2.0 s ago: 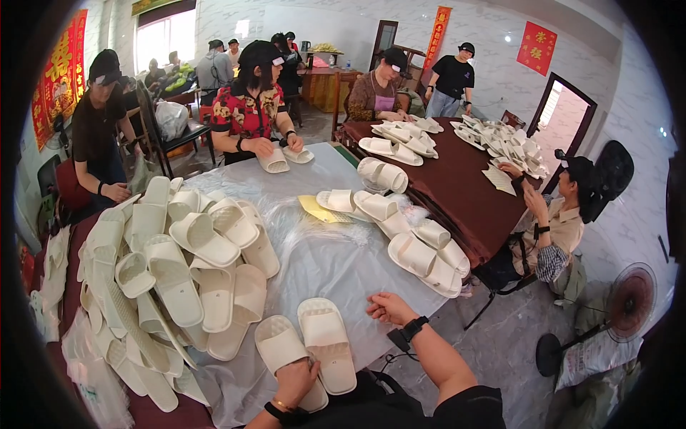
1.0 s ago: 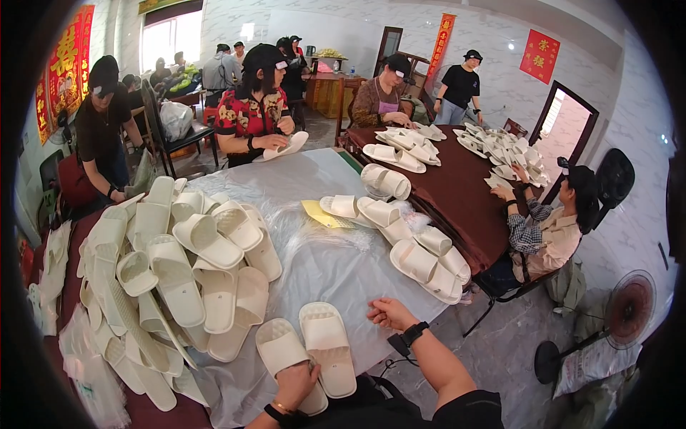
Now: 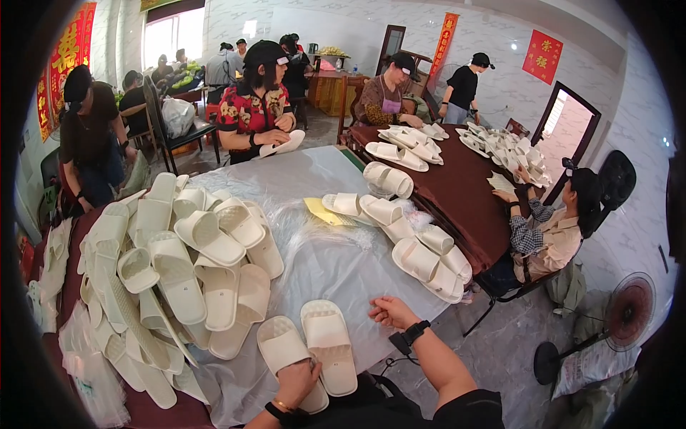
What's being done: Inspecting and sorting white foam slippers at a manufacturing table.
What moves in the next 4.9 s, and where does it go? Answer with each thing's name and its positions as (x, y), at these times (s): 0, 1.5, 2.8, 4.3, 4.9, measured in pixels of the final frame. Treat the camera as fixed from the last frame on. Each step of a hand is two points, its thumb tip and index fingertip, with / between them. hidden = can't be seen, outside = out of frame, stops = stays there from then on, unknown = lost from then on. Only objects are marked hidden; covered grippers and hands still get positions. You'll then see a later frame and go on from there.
white foam slipper: (288, 358) (289, 348) (147, 253) stops
white foam slipper: (329, 346) (338, 343) (177, 215) stops
white foam slipper: (423, 266) (423, 266) (423, 266) (368, 288) (332, 309)
white foam slipper: (444, 282) (444, 282) (444, 282) (381, 332) (345, 362)
left hand: (322, 367)/(307, 368) (324, 348)/(309, 351) (129, 280)/(119, 270) (292, 388)/(290, 375) (327, 383)/(311, 356)
right hand: (377, 300)/(371, 303) (350, 325)/(345, 327) (364, 319)/(359, 320) (366, 309)/(374, 310) (321, 338)/(324, 337)

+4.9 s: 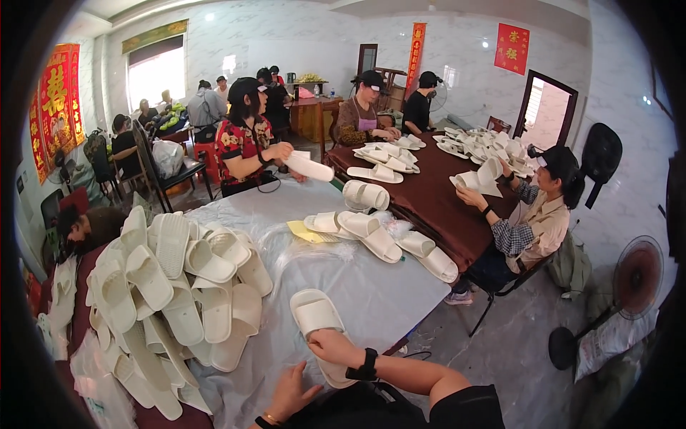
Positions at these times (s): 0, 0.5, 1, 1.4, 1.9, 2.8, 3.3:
white foam slipper: (317, 317) (315, 323) (312, 325) (322, 307) (329, 310) (332, 328) (330, 331)
white foam slipper: (336, 367) (337, 361) (325, 362) (314, 347) (317, 351) (298, 362) (298, 367)
left hand: (321, 388)/(303, 364) (333, 389)/(319, 379) (329, 386)/(310, 376) (306, 376)/(296, 363) (309, 380)/(296, 356) (298, 368)/(279, 342) (294, 379)/(272, 355)
right hand: (310, 345)/(314, 344) (320, 339)/(314, 307) (329, 331)/(317, 308) (336, 318)/(337, 292) (342, 319)/(348, 296) (486, 200)/(471, 219) (340, 338)/(345, 321)

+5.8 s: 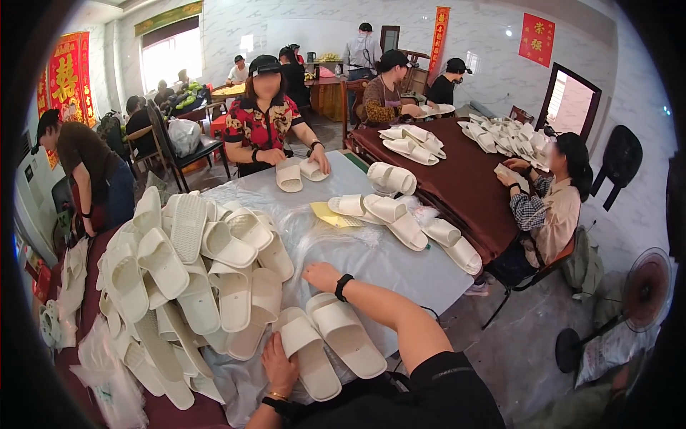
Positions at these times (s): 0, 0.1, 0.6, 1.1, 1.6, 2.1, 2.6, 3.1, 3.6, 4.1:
white foam slipper: (308, 352) (307, 353) (308, 353) (308, 354) (307, 354) (307, 350) (318, 347) stops
left hand: (294, 354)/(276, 334) (293, 355)/(276, 335) (294, 354)/(277, 334) (293, 355)/(277, 335) (299, 358)/(280, 332) (309, 356)/(295, 334) (323, 344)/(311, 324) (299, 336)/(287, 320) (310, 324)/(299, 312) (307, 318)/(302, 321)
right hand: (312, 280)/(310, 279) (310, 280)/(309, 279) (313, 282)/(314, 280) (325, 244)/(324, 247) (342, 235)/(338, 239) (389, 256)/(385, 255) (380, 325)/(380, 324) (366, 366)/(371, 368) (353, 360)/(357, 364) (326, 346)/(331, 349)

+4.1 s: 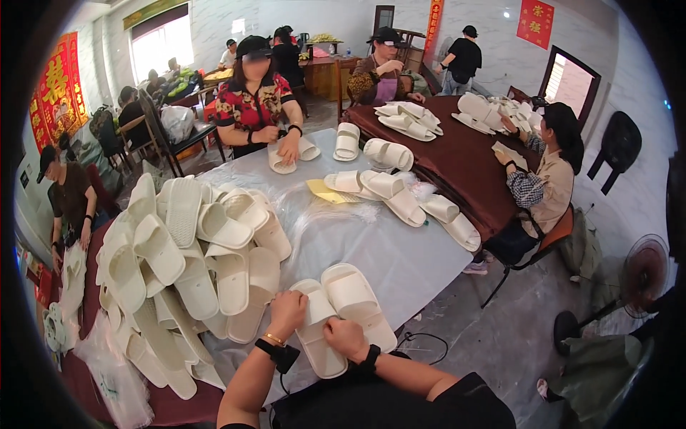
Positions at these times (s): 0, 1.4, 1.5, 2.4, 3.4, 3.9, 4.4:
left hand: (306, 297)/(301, 300) (330, 276)/(332, 277) (332, 279)/(333, 280) (337, 279)/(338, 276) (326, 275)/(325, 274) stops
right hand: (326, 325)/(331, 328) (354, 349)/(352, 347) (356, 342)/(354, 340) (350, 318)/(345, 315) (359, 292)/(353, 282) (400, 214)/(392, 213) (462, 172)/(434, 170)

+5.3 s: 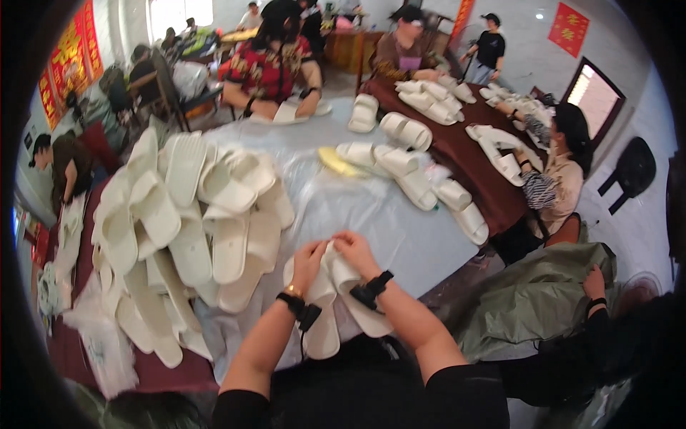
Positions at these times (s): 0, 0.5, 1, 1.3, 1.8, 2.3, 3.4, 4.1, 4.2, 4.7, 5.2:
left hand: (325, 244)/(328, 243) (321, 247)/(324, 247) (321, 247)/(326, 249) (323, 246)/(326, 248) (325, 252)/(324, 252) (324, 250)/(323, 249) (313, 249)/(313, 247) (319, 250)/(318, 250) (320, 250)/(319, 251) (319, 249)/(319, 248) (310, 258)/(307, 251)
right hand: (335, 243)/(331, 238) (332, 251)/(333, 248) (332, 250)/(332, 247) (334, 249)/(334, 247) (332, 252)/(332, 249) (331, 251)/(329, 245) (329, 255)/(332, 251) (326, 255)/(330, 254) (326, 255)/(330, 255) (326, 255)/(330, 253) (334, 247)/(333, 244)

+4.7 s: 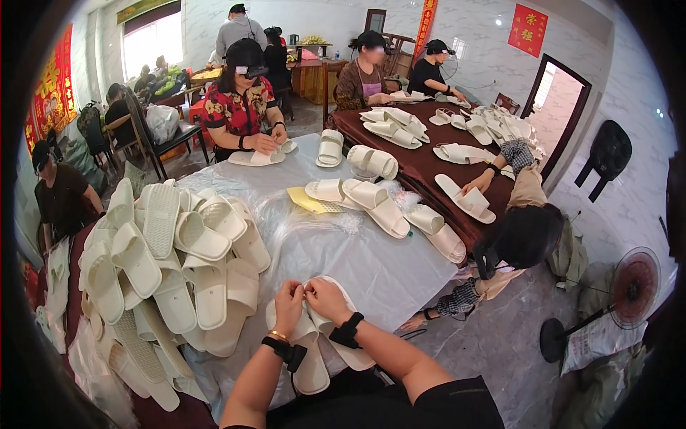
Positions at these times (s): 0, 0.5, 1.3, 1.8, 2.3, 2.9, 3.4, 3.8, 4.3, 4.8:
white foam slipper: (339, 326) (339, 326) (336, 315) (332, 286) (185, 203) (222, 217) stops
white foam slipper: (305, 346) (305, 346) (295, 343) (307, 328) (168, 238) (201, 254) stops
white foam slipper: (369, 197) (369, 197) (369, 197) (369, 197) (369, 197) (369, 197) (363, 195) (358, 205) (301, 322) (290, 346)
white foam slipper: (390, 219) (390, 219) (390, 219) (390, 219) (390, 219) (390, 219) (382, 214) (377, 227) (318, 293) (362, 254)
left hand: (300, 286)/(300, 286) (291, 296)/(288, 289) (275, 358)/(272, 353) (273, 359)/(270, 354) (273, 361)/(270, 358) (267, 362)/(265, 359) (263, 363)/(262, 362) (266, 361)/(263, 359) (305, 354)/(288, 332) (267, 347)/(258, 328)
right hand: (307, 291)/(311, 290) (314, 283)/(313, 280) (314, 349)/(332, 339) (326, 312)/(338, 314) (187, 226)/(196, 217) (306, 244)/(306, 229) (380, 217)/(375, 208) (372, 224)/(372, 220) (307, 308)/(308, 316) (353, 272)/(355, 284)

